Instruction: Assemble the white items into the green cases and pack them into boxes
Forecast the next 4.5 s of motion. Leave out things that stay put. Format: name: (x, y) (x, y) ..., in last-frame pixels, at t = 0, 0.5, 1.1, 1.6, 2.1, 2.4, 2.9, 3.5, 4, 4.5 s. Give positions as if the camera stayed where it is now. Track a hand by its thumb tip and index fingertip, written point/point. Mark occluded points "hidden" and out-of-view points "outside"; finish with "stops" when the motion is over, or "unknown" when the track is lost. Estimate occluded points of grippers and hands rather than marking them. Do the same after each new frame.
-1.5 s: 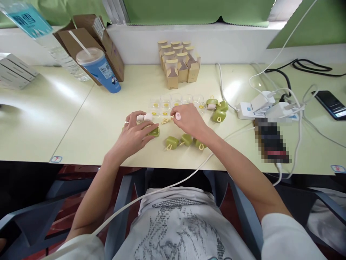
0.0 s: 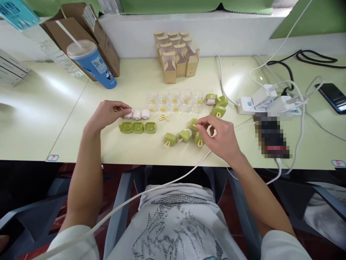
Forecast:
white rounded item: (128, 113) (132, 115) hidden hidden (137, 120) stops
white rounded item: (137, 114) (137, 114) (139, 118) (146, 119) stops
white rounded item: (145, 113) (145, 113) (148, 118) (154, 119) stops
open green case: (150, 127) (150, 127) (150, 127) (159, 129) (160, 130) (161, 133) (156, 137) stops
open green case: (138, 127) (138, 127) (138, 127) (148, 131) (150, 135) (150, 134) stops
open green case: (126, 127) (126, 127) (126, 127) (137, 136) (135, 133) stops
closed green case with loop: (170, 139) (170, 139) (170, 139) (170, 139) (170, 139) (170, 139) (168, 141) (180, 138) (182, 135) (182, 135)
closed green case with loop: (194, 125) (194, 125) (194, 125) (194, 125) (194, 125) (194, 125) (194, 125) (199, 117) (199, 120) (199, 120)
small yellow loops: (164, 117) (164, 117) (161, 121) (163, 118) hidden hidden hidden hidden (182, 122) (182, 122)
left hand: (131, 112)/(130, 112) (135, 109)/(136, 108) (148, 120)/(149, 116) (155, 121)/(155, 117) (158, 135)/(159, 133) (156, 137)/(160, 140) (157, 141)/(157, 139) (156, 125)/(156, 116) (157, 115)/(156, 85) (154, 113)/(155, 86)
right hand: (197, 127)/(194, 130) (174, 134)/(170, 128) (170, 119)/(166, 121) (170, 120)/(164, 120) (170, 118)/(168, 122) (185, 118)/(180, 121) (163, 141)/(169, 132) (173, 140)/(176, 127) (202, 99)/(195, 97) unknown

